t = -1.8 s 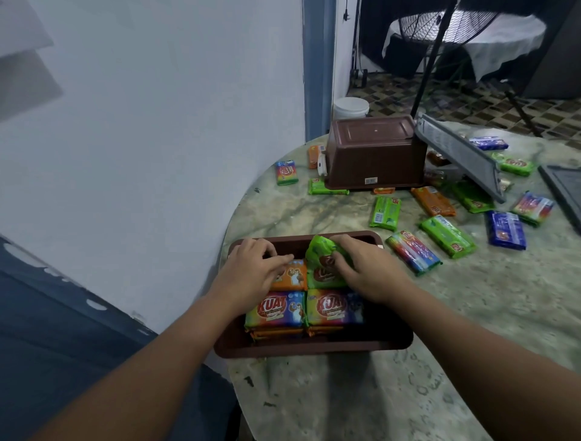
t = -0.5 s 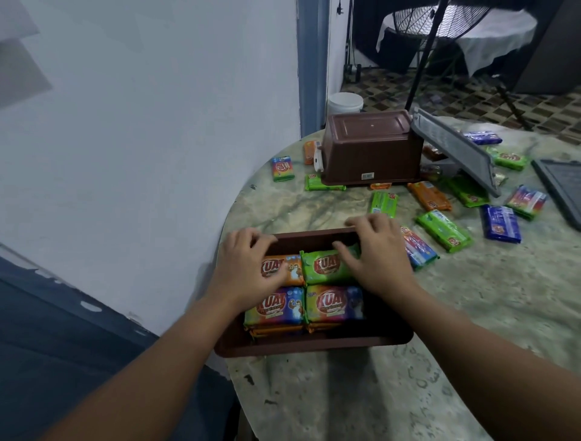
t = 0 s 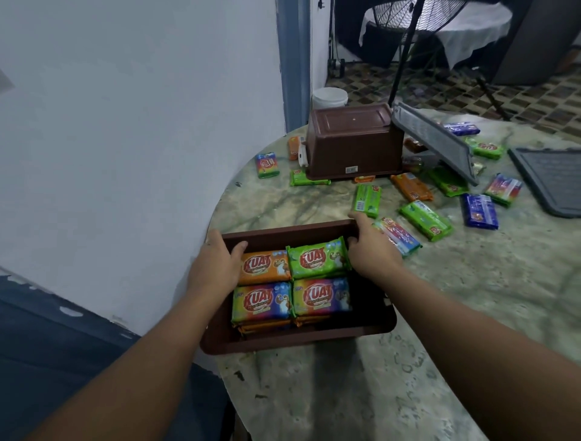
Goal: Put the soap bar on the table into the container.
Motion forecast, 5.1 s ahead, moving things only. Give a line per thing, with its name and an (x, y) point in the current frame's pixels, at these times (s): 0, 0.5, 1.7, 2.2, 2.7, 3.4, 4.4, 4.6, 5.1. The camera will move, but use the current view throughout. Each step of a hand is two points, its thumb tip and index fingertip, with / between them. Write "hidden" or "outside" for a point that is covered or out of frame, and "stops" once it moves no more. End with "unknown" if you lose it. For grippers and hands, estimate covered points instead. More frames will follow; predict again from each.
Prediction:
brown plastic container: (299, 287) (350, 300) (418, 317) stops
rainbow wrapped soap bar: (398, 236) (398, 236) (398, 236) (400, 241) (382, 220) (387, 235) (389, 305) (393, 297) (386, 311)
green wrapped soap bar: (427, 220) (427, 220) (431, 218) (417, 215) (407, 226) (432, 218) (428, 316) stops
left hand: (243, 240)/(221, 244) (298, 239)/(275, 240) (404, 218)/(409, 213) (388, 249)/(405, 230) (384, 240)/(378, 212) (388, 260)/(380, 216) (388, 328)/(395, 283) (394, 314)/(394, 287) (392, 297)/(391, 282)
right hand: (354, 234)/(351, 214) (418, 257)/(413, 235) (457, 227)/(451, 218) (426, 221)/(435, 208) (407, 241)/(429, 217) (425, 240)/(452, 213) (432, 347)/(434, 291) stops

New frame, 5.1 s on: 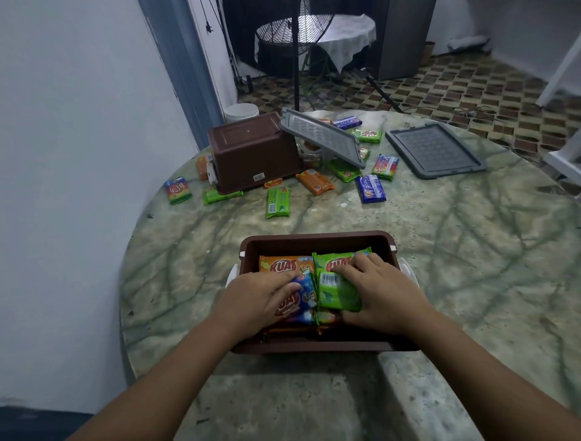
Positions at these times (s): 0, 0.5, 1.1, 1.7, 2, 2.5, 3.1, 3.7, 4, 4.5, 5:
rainbow wrapped soap bar: (294, 296) (291, 298) (293, 302) (292, 303) (292, 304) (292, 304) (292, 302) (292, 303) (292, 303) (268, 325) (268, 325)
green wrapped soap bar: (340, 290) (339, 289) (339, 290) (341, 274) (343, 291) (341, 286) (339, 291) (341, 300) (340, 300) (317, 295) (317, 295)
left hand: (294, 283)/(297, 270) (306, 325)/(299, 271) (295, 326)/(302, 292) (302, 323)/(302, 286) (302, 323)/(303, 286) (302, 321)/(303, 284) (300, 322)/(301, 285) (300, 324)/(302, 285) (299, 324)/(302, 285) (272, 268)/(242, 246) (235, 274)/(231, 279)
right hand: (336, 315)/(333, 265) (334, 314)/(332, 264) (336, 314)/(332, 263) (343, 276)/(338, 263) (344, 273)/(331, 262) (338, 285)/(332, 261) (345, 282)/(336, 244) (339, 329)/(351, 274) (335, 328)/(349, 270) (368, 271)/(397, 257) (365, 256)/(367, 252)

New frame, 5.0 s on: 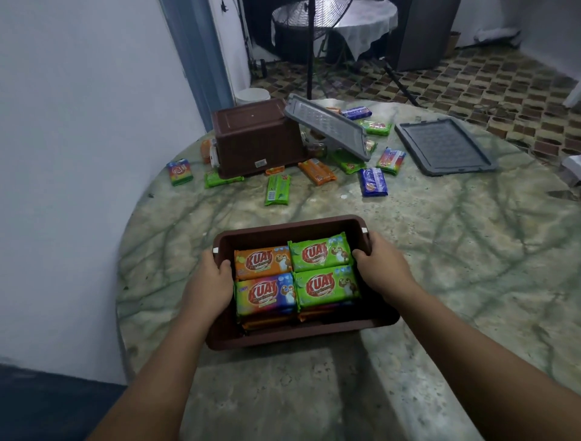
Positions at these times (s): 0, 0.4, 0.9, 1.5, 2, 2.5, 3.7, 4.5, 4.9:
brown plastic container: (299, 283) (279, 280) (281, 276) (284, 298) (291, 307) (324, 318) (410, 307) (469, 269) (497, 246)
left hand: (226, 258)/(221, 263) (197, 272)/(194, 276) (197, 273)/(190, 276) (197, 334)/(189, 340) (205, 362)/(191, 368) (261, 405)/(245, 417) (402, 412)/(392, 433) (477, 357)/(471, 376) (521, 321)/(517, 340)
right hand: (356, 249)/(359, 245) (324, 234)/(321, 227) (322, 235)/(323, 227) (309, 241)/(304, 233) (310, 246)/(303, 236) (322, 253)/(310, 245) (377, 246)/(361, 243) (427, 220)/(409, 219) (444, 202)/(427, 201)

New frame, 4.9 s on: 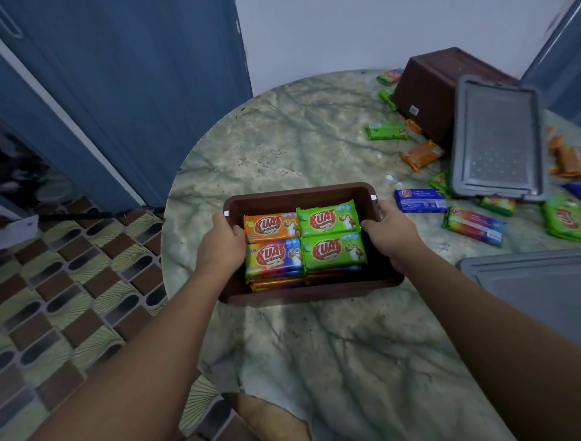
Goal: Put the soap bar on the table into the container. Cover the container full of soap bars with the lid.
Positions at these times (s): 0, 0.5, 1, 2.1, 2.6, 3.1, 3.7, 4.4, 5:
brown plastic container: (307, 244) (327, 273) (339, 301) (330, 358) stops
gray plastic lid: (531, 291) (531, 291) (531, 291) (541, 311) (538, 306) (521, 271) (351, 286) (341, 301) (340, 312)
left hand: (234, 223)/(225, 223) (248, 250)/(240, 248) (257, 275)/(249, 271) (520, 321)/(470, 282) (536, 282)/(472, 267) (516, 232)/(462, 211) (337, 263)/(273, 238) (314, 287)/(253, 255) (301, 299)/(246, 276)
right hand: (367, 219)/(366, 206) (395, 258)/(393, 246) (416, 299)/(416, 286) outside outside outside (427, 287)/(461, 276) (402, 304)/(440, 275) (406, 320)/(444, 289)

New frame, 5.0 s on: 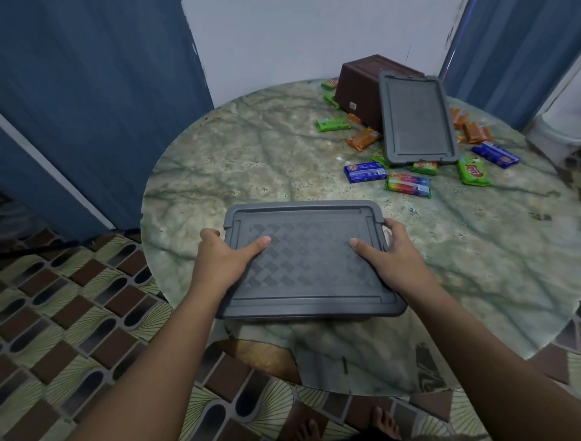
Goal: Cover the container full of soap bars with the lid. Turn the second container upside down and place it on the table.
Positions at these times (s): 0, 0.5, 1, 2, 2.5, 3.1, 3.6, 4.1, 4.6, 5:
gray plastic lid: (308, 258) (307, 257) (306, 258) (296, 263) stops
gray plastic lid: (418, 118) (418, 118) (418, 118) (418, 118) (418, 118) (420, 116) (418, 125) (427, 142) (442, 209) (442, 268)
left hand: (271, 238)/(224, 236) (245, 243)/(229, 239) (242, 247)/(221, 223) (449, 176)/(451, 186) (445, 161)/(426, 173) unknown
right hand: (353, 239)/(381, 218) (352, 238)/(381, 240) (352, 244)/(383, 244) (469, 197)/(466, 213) (498, 151)/(498, 153) (461, 119)/(458, 121) (453, 99)/(450, 92) (453, 101)/(448, 108) (464, 170)/(464, 173) (470, 223)/(469, 228)

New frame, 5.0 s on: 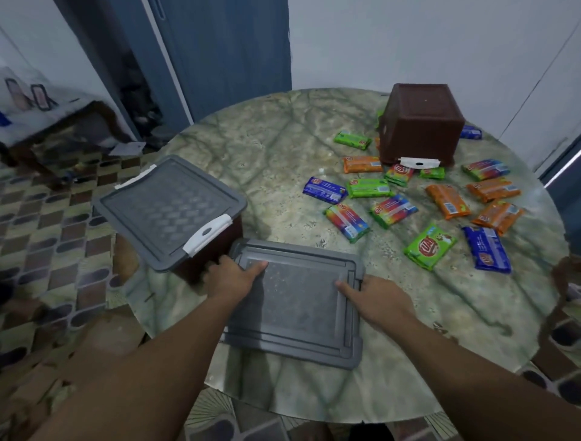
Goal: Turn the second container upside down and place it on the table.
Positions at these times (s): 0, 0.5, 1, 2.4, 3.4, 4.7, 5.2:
gray plastic lid: (292, 302) (265, 302) stops
brown plastic container: (420, 125) (420, 125) (420, 125) (415, 132) (400, 156) (453, 291) (444, 294)
left hand: (265, 261)/(224, 263) (304, 243)/(303, 250) (413, 196)/(410, 207) (415, 118)/(391, 138) (379, 139)/(360, 151) (381, 286)/(378, 279) (367, 242)/(340, 231)
right hand: (337, 278)/(359, 291) (371, 254)/(386, 277) (460, 193)/(466, 207) (457, 76)/(449, 83) (482, 110)/(464, 128) (524, 232)/(506, 245) (534, 219)/(506, 241)

